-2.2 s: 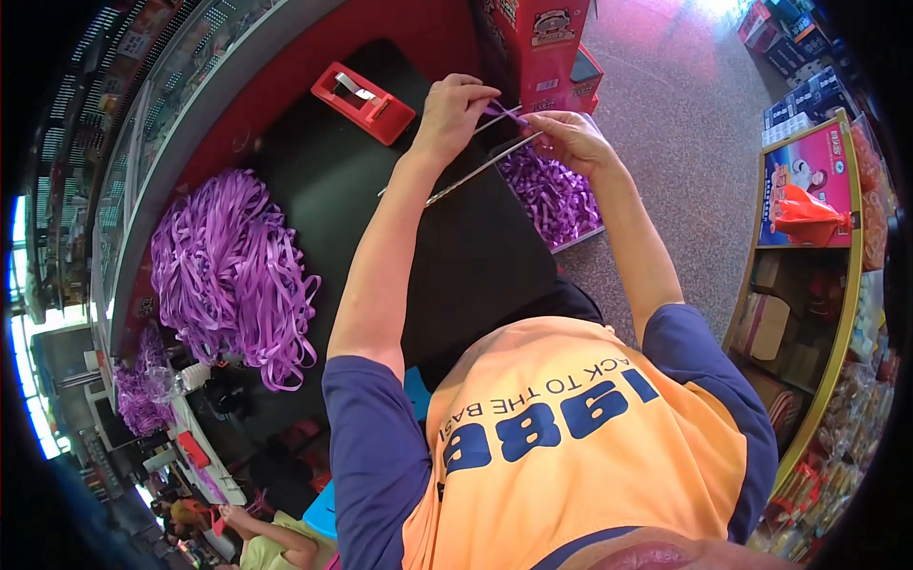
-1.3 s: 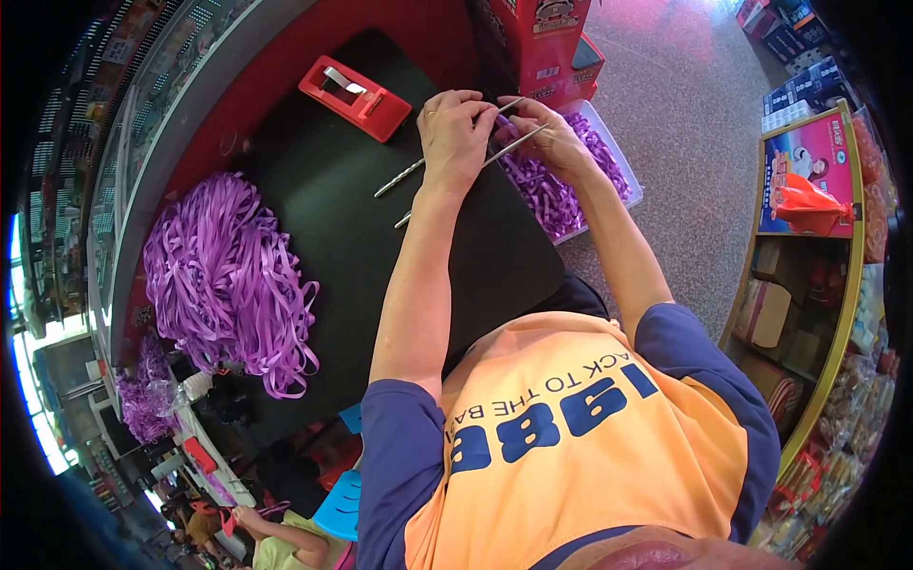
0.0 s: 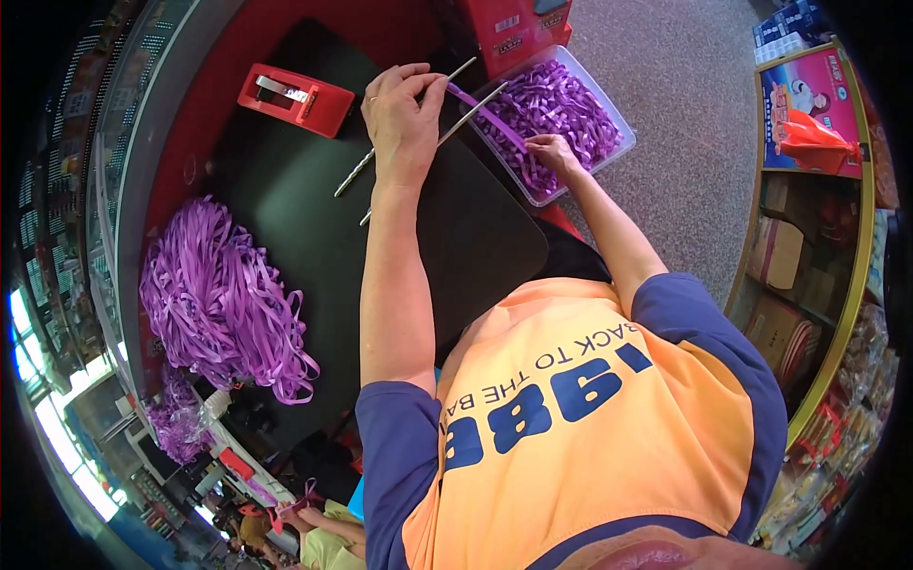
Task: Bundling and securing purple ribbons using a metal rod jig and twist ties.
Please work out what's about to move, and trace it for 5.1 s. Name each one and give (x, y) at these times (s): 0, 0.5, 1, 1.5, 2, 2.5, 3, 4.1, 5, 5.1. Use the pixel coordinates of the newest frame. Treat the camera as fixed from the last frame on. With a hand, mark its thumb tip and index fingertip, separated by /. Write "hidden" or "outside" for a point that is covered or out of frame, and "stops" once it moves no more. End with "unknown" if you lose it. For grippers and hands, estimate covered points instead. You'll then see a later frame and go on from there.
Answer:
purple ribbon loop: (488, 117) (483, 107) (479, 121) (490, 107) (488, 139) (515, 167) (523, 172) (536, 190) (393, 27) (398, 24)
right hand: (522, 147)/(523, 145) (513, 117)/(504, 116) (515, 156)/(515, 150) (508, 148)/(507, 144) (523, 183)/(517, 179) (585, 261)/(581, 255) (588, 272)/(585, 263) (604, 289)/(598, 285) outside outside

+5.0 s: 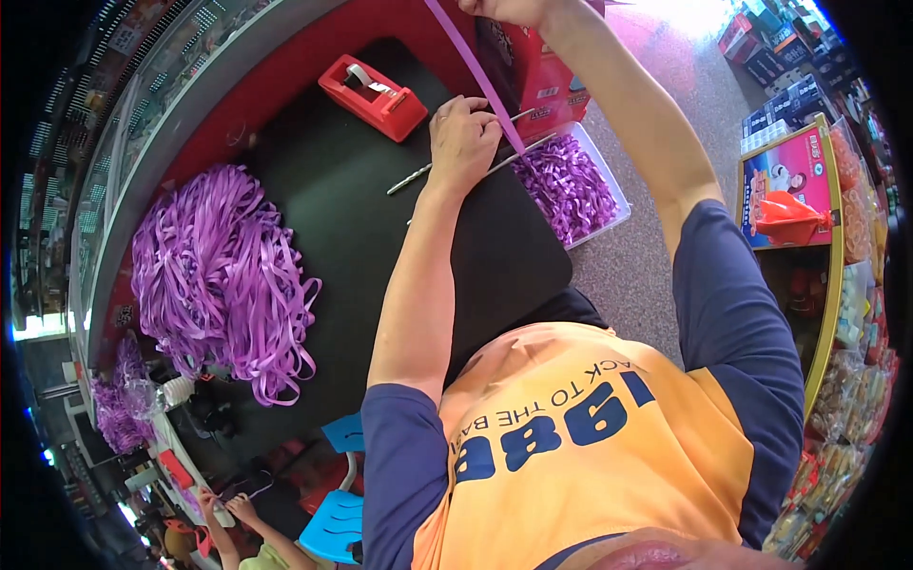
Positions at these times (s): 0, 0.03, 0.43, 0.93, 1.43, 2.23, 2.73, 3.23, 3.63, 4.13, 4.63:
purple ribbon loop: (475, 67) (477, 66) (468, 95) (469, 94) (468, 101) (502, 151) (526, 183) (537, 182) (512, 140) (488, 121) (507, 141)
left hand: (498, 125)/(497, 122) (491, 129)/(491, 125) (488, 140)/(487, 129) (483, 140)/(476, 118) (484, 139)/(487, 121) (488, 137)/(495, 127) (484, 134)/(490, 123) (484, 134)/(489, 122) (481, 136)/(477, 100) (487, 135)/(436, 82) (486, 134)/(467, 82)
right hand: outside outside (458, 1)/(429, 16) outside/(431, 13) (451, 7)/(427, 29) (532, 175)/(518, 170) (594, 243)/(572, 227) (602, 234)/(587, 217) (579, 104)/(539, 76) (488, 50)/(459, 45) (520, 132)/(499, 125)

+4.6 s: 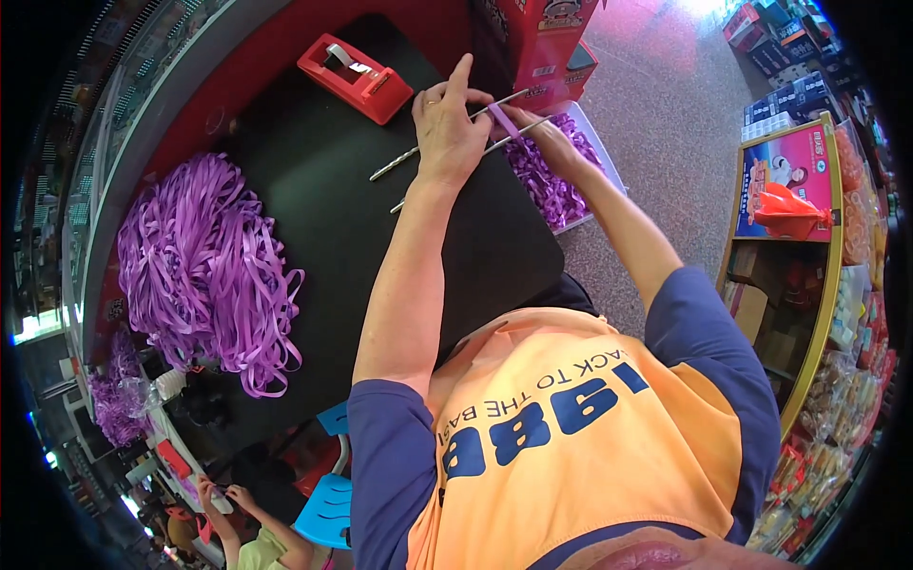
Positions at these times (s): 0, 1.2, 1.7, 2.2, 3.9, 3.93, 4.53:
left hand: (481, 113)/(463, 58) (486, 124)/(524, 106) (494, 129)/(525, 107) (502, 124)/(526, 103) (544, 137)/(530, 124) stops
right hand: (518, 112)/(496, 103) (551, 106)/(528, 112) (380, 36)/(384, 44) (359, 42)/(374, 46) (553, 145)/(536, 126) (553, 145)/(534, 124) (562, 145)/(554, 140)

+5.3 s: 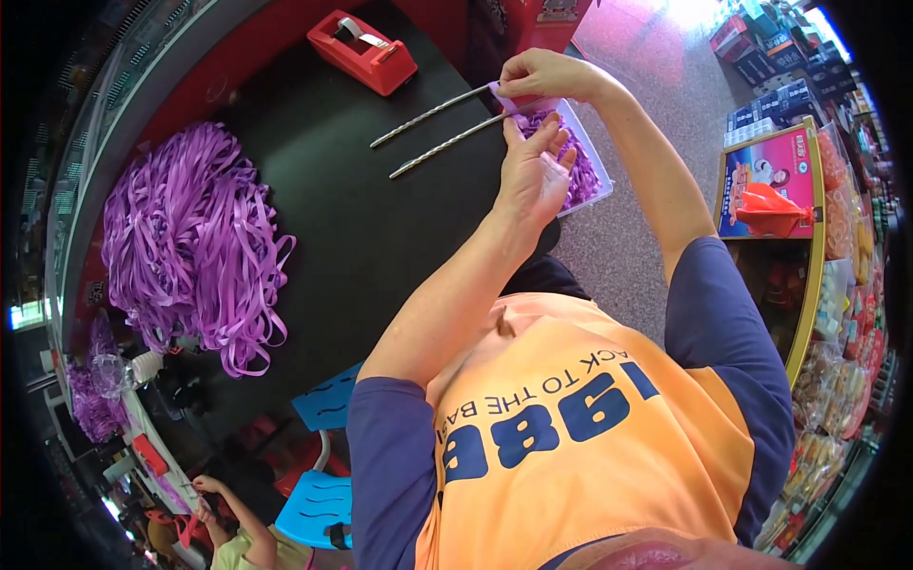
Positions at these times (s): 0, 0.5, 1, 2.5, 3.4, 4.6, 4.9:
left hand: (554, 119)/(528, 103) (557, 125)/(526, 102) (552, 137)/(526, 109) (559, 148)/(515, 106) (550, 145)/(518, 105) (541, 142)/(529, 113) (541, 141)/(527, 121)
right hand: (499, 92)/(509, 95) (503, 96)/(510, 90) (505, 107)/(486, 101) (521, 81)/(516, 95) (514, 82)/(512, 92) (493, 106)/(485, 114) (524, 87)/(522, 84)

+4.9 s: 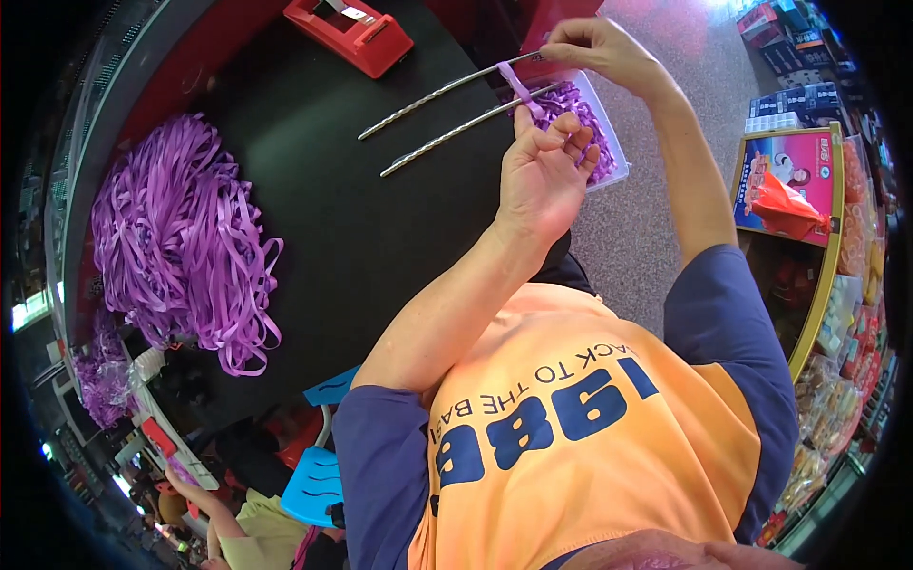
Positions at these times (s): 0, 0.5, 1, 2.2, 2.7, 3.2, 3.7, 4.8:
left hand: (558, 138)/(543, 111) (558, 131)/(543, 123) (555, 137)/(542, 105) (487, 153)/(464, 94) (520, 208)/(509, 205) (358, 289)/(375, 298) (354, 286)/(371, 293) (366, 272)/(364, 251)
right hand: (541, 67)/(539, 62) (528, 83)/(511, 78) (548, 84)/(516, 76) (587, 91)/(587, 87) (557, 26)/(542, 9) (239, 180)/(238, 167) (228, 170)/(233, 153) (663, 225)/(657, 216)

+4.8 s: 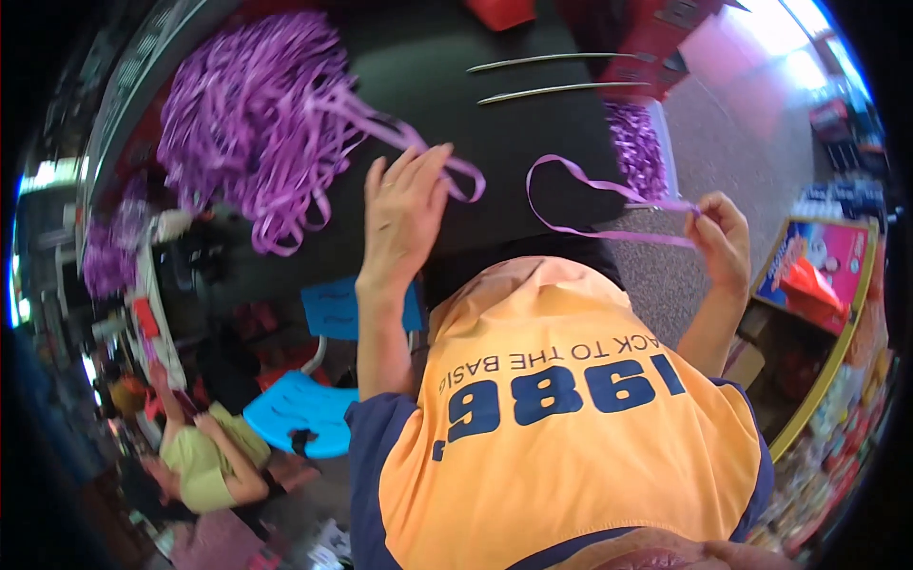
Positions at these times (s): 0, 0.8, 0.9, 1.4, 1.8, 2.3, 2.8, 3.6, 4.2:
purple ribbon loop: (613, 199) (636, 66) (613, 68) (604, 71) (592, 81) (587, 76) (588, 97) (584, 118) (603, 148)
left hand: (436, 179)/(441, 160) (546, 75)/(545, 69) (563, 54)/(562, 50) (602, 54)/(597, 53) (592, 55)/(587, 54) stops
right hand: (703, 219)/(699, 213) (643, 49)/(638, 46) (633, 59)/(628, 56) (610, 76)/(604, 74) (611, 73)/(604, 65) (587, 82)/(580, 74) (593, 125)/(590, 119) (588, 184)/(587, 178) (609, 258)/(610, 249)

